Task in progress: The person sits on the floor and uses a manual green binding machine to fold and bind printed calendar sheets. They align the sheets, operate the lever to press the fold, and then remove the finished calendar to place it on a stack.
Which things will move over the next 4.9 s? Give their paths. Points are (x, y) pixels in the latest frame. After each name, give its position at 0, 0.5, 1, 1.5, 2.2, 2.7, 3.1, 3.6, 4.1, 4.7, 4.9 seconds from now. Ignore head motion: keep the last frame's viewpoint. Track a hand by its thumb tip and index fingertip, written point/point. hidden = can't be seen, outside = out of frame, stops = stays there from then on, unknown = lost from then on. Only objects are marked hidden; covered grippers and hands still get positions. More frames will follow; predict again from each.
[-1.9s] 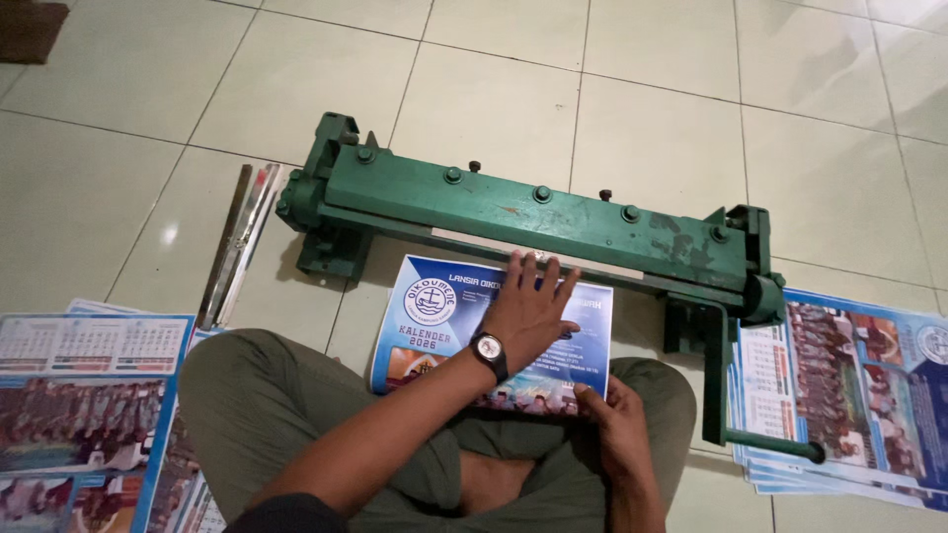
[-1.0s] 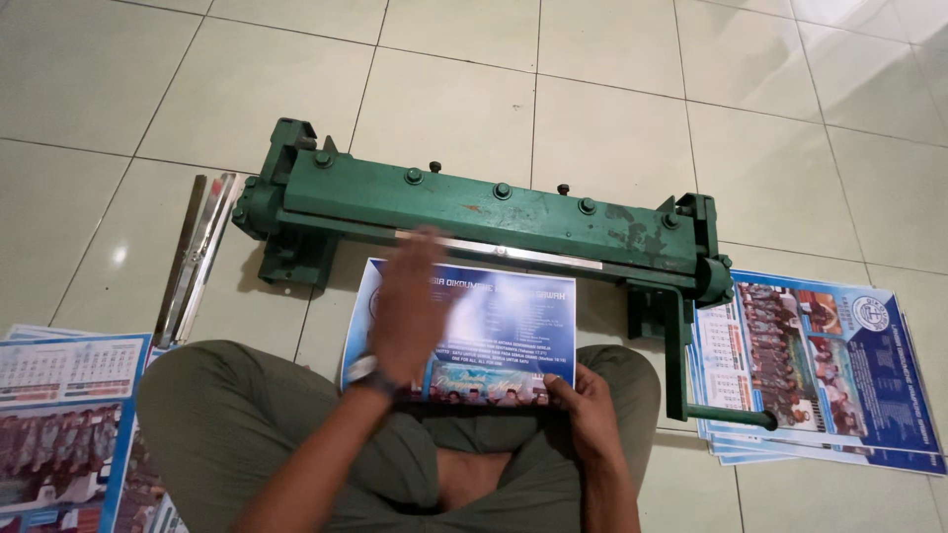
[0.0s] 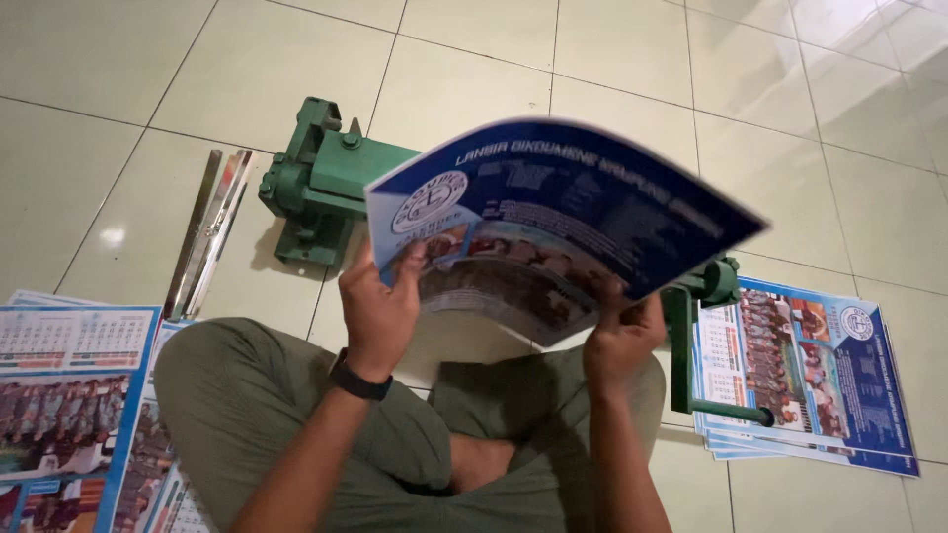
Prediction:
blue printed calendar: (541, 225) (550, 281) (516, 303) (511, 303) stops
left hand: (421, 248)/(412, 239) (416, 261)/(420, 254) (426, 335)/(431, 328) (430, 328)/(437, 316) (445, 320)/(437, 316) (444, 316)/(440, 308) (445, 317)/(441, 303) (442, 315)/(440, 302) (444, 312)/(438, 301) (438, 298)/(435, 292) (443, 273)/(441, 274)
right hand: (616, 282)/(611, 279) (640, 316)/(638, 316) (596, 359)/(593, 352) (590, 366)/(598, 340) (597, 310)/(598, 315) (596, 305)/(597, 306) (597, 306)/(600, 305) (597, 306)/(600, 304) stops

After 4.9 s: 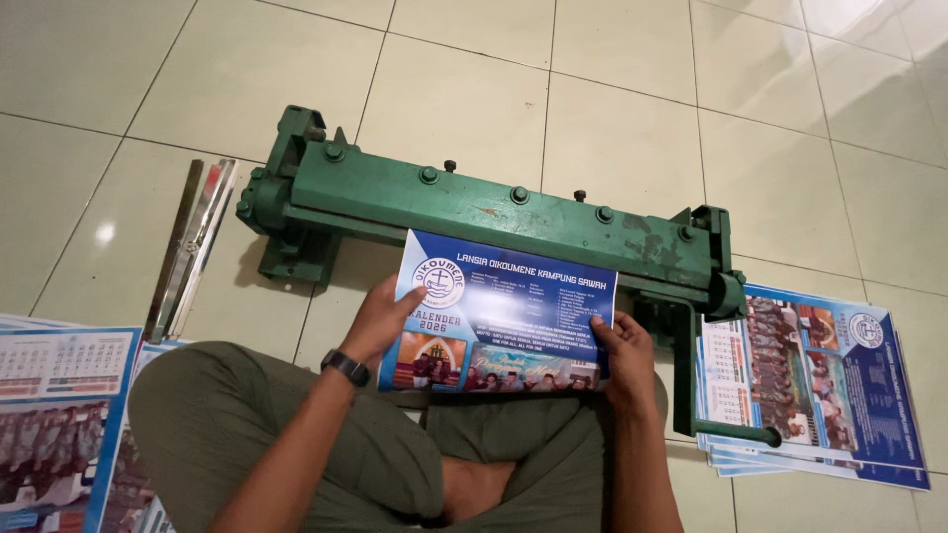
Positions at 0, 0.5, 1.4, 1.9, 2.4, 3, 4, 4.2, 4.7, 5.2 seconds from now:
blue printed calendar: (504, 315) (502, 318) (501, 320) (502, 317) (502, 321) (500, 319) (489, 330) (491, 328) (493, 324) (490, 302)
green binding machine lever: (686, 392) (686, 392) (686, 392) (686, 392) (686, 392) (686, 392) (693, 405) (700, 405) (732, 398) (807, 283)
left hand: (434, 293)/(433, 293) (434, 261)/(434, 271) (434, 260)/(435, 267) (516, 314)/(507, 275) (527, 298)/(514, 265) (545, 300)/(521, 258) (542, 297)/(521, 256) (547, 297)/(522, 254) (551, 293)/(523, 254) (403, 202)/(398, 178)
right hand: (591, 318)/(594, 314) (590, 313)/(592, 309) (592, 288)/(592, 293) (592, 287)/(592, 291) (592, 290)/(590, 292) (590, 293)/(587, 301) (802, 425)/(766, 442) (814, 433)/(776, 449) (859, 426)/(822, 453) (897, 245)/(886, 257)

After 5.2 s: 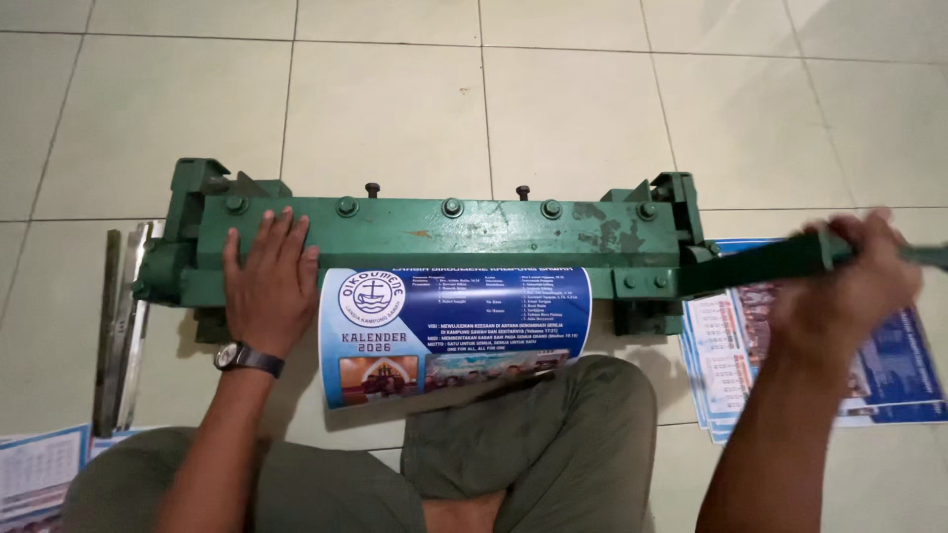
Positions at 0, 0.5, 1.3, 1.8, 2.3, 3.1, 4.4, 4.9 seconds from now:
blue printed calendar: (455, 332) (455, 332) (455, 332) (455, 332) (461, 274) (461, 313) (475, 313) (475, 308)
green binding machine lever: (778, 261) (731, 168) (718, 175) (731, 138) (779, 207) (677, 368) (671, 390) (671, 390)
left hand: (312, 250)/(305, 220) (336, 228)/(306, 183) (323, 222)/(310, 198) (331, 168)/(316, 164) (341, 317)/(328, 298) (349, 346)/(344, 326) (333, 354)/(335, 327) (357, 339)/(361, 327)
right hand: (874, 207)/(863, 223) (815, 110)/(821, 133) (762, 117)/(781, 132) (786, 80)/(808, 102) (902, 170)/(913, 180) (670, 361)/(699, 365) (585, 338)/(586, 328) (562, 324)/(565, 315)

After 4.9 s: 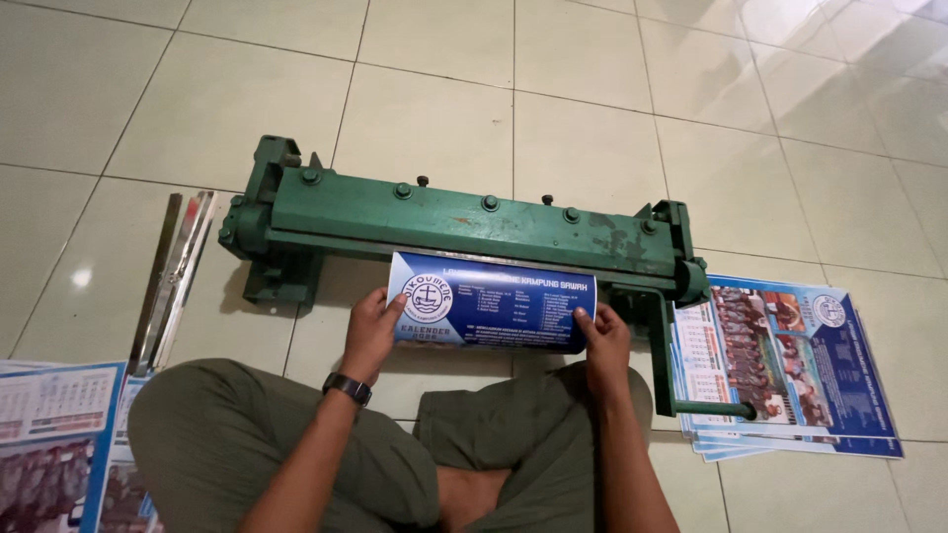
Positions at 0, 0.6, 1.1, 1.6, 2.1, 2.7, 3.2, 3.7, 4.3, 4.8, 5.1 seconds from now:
blue printed calendar: (492, 303) (494, 300) (492, 298) (492, 299) (492, 300) (489, 303) (489, 294) (490, 288) (494, 284) stops
green binding machine lever: (662, 376) (662, 376) (662, 376) (662, 376) (662, 376) (662, 376) (662, 376) (672, 372) (678, 373) (690, 383) (694, 371)
left hand: (407, 297)/(408, 290) (408, 288)/(406, 282) (407, 286)/(406, 281) (407, 286)/(406, 281) (409, 287)/(379, 274) (523, 308)/(508, 271) (519, 303)/(508, 266) (521, 304)/(506, 262) (519, 301)/(507, 261) stops
right hand: (577, 307)/(579, 302) (577, 289)/(572, 294) (580, 283)/(574, 289) (571, 283)/(568, 286) (569, 283)/(570, 288) (570, 284)/(570, 288) (743, 398)/(763, 449) (762, 395)/(733, 418) (774, 396)/(745, 420) (707, 430)/(712, 425) (769, 383)/(760, 406)

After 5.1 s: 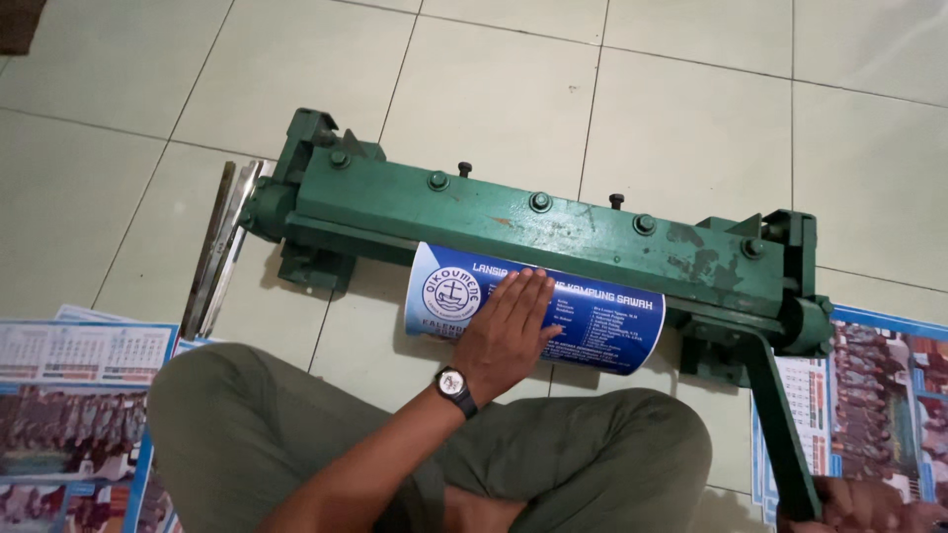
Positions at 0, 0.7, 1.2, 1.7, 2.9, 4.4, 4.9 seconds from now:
green binding machine lever: (782, 447) (791, 444) (789, 448) (784, 447) (787, 446) (768, 443) (735, 439)
right hand: (896, 481)/(875, 504) outside/(892, 529) outside/(901, 519) (942, 491)/(893, 516) (943, 488)/(897, 508) (896, 485)/(866, 513) (840, 493)/(840, 518)

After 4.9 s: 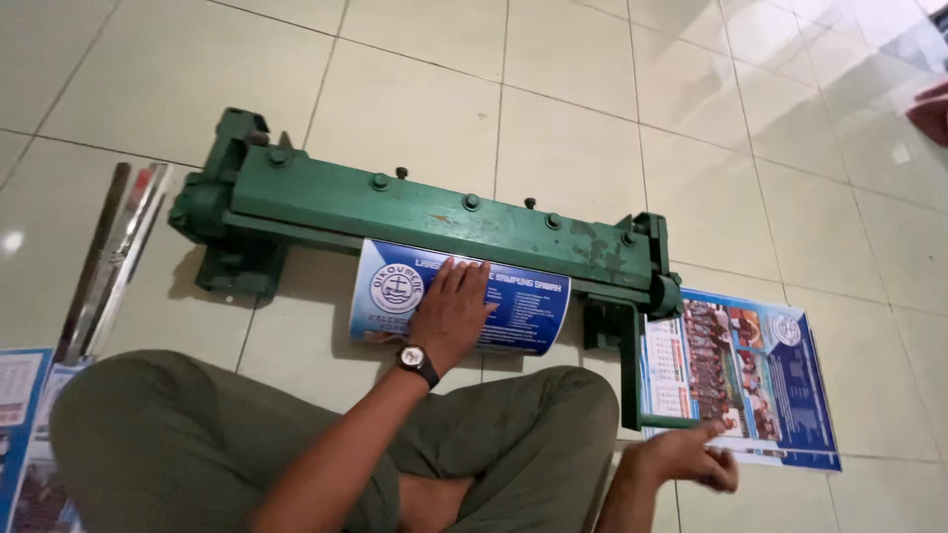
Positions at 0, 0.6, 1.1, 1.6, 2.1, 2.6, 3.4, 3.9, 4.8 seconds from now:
blue printed calendar: (461, 298) (467, 316) (432, 347) (412, 364) (394, 375) (373, 385) (341, 395) (298, 419) (250, 479)
left hand: (496, 305)/(489, 263) (435, 306)/(430, 300) (434, 409)/(422, 411) (415, 443)/(388, 438) (394, 444)/(388, 450) (382, 455)/(378, 471) (379, 461)/(366, 471) (398, 495)/(368, 492) (444, 517)/outside
right hand: (703, 419)/(705, 439) (567, 313)/(568, 306) (469, 408)/(483, 412) (465, 430)/(478, 436) (441, 464)/(444, 452) (408, 461)/(431, 470) (379, 461)/(389, 453) (392, 481)/(389, 456) (491, 503)/(476, 472)

